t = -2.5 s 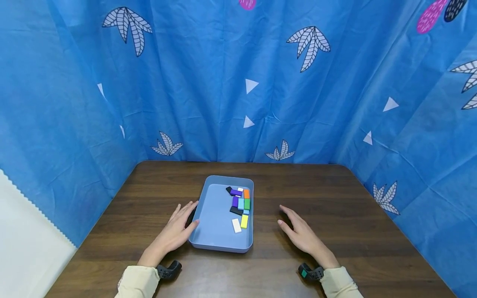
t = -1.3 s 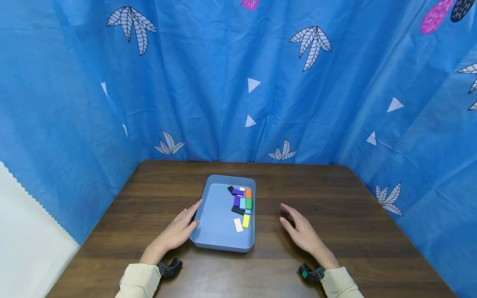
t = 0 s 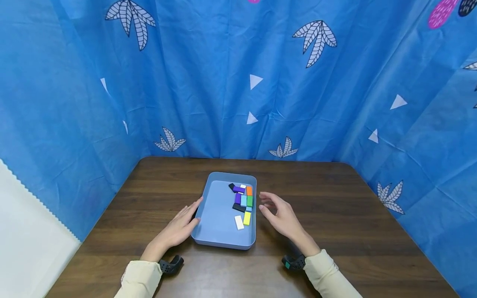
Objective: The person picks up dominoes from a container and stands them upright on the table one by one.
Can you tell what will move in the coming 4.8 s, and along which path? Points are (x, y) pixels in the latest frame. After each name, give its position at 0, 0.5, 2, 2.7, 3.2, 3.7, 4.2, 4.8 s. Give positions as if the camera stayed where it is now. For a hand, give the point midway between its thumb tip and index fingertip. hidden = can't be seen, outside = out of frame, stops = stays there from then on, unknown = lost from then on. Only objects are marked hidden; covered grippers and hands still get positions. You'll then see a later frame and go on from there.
white domino: (239, 223) (239, 223) (239, 221) (237, 223) (239, 219) (239, 212) (242, 208) (247, 204)
right hand: (259, 203) (243, 209) (234, 223) (233, 226) (234, 221) (237, 216) (240, 211) (245, 206)

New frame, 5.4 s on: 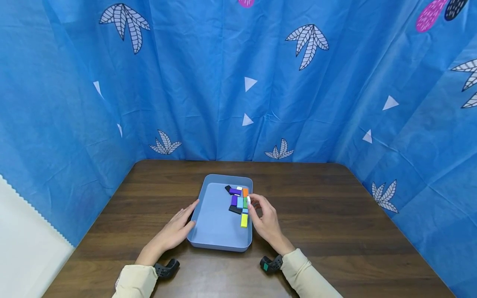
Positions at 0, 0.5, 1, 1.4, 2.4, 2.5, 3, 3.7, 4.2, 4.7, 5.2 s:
white domino: (249, 201) (253, 198) (254, 197) (258, 195) (266, 194) stops
right hand: (247, 202) (252, 201) (254, 199) (257, 198) (266, 196) (266, 196) (270, 196) (269, 199) (270, 200) (269, 200) (269, 196)

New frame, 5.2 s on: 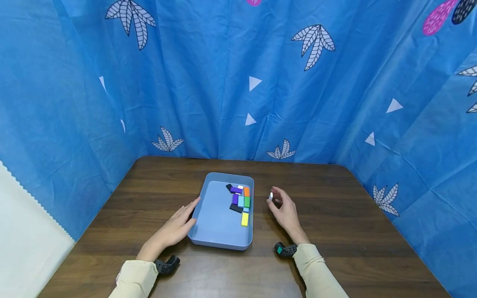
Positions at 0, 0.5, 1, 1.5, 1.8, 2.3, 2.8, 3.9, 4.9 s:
right hand: (270, 195) (267, 195) (260, 198) (252, 199) (247, 200) (238, 198) (237, 199) (235, 205) (235, 207)

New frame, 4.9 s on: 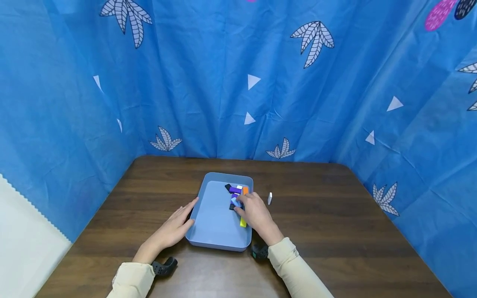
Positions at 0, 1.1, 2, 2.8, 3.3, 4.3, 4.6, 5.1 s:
light blue domino: (236, 202) (237, 205) (238, 201) (241, 193) (253, 189) (270, 186) (273, 185) (277, 186)
right hand: (234, 207) (237, 207) (235, 203) (239, 196) (251, 192) (269, 187) (272, 188) (275, 189)

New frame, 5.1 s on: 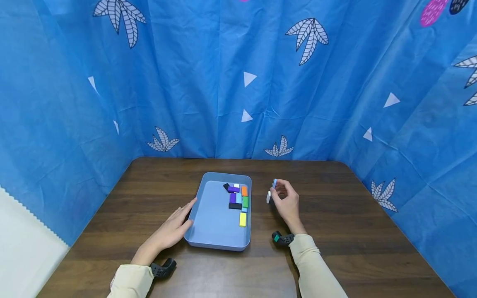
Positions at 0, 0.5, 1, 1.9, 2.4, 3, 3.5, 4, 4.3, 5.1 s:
light blue domino: (274, 184) (275, 186) (273, 189) (272, 195) (272, 197) (272, 196) (271, 195) (271, 195) (271, 195) hidden
right hand: (273, 187) (274, 188) (272, 192) (272, 200) (271, 201) (270, 200) (269, 195) (268, 188) (263, 188) (248, 194)

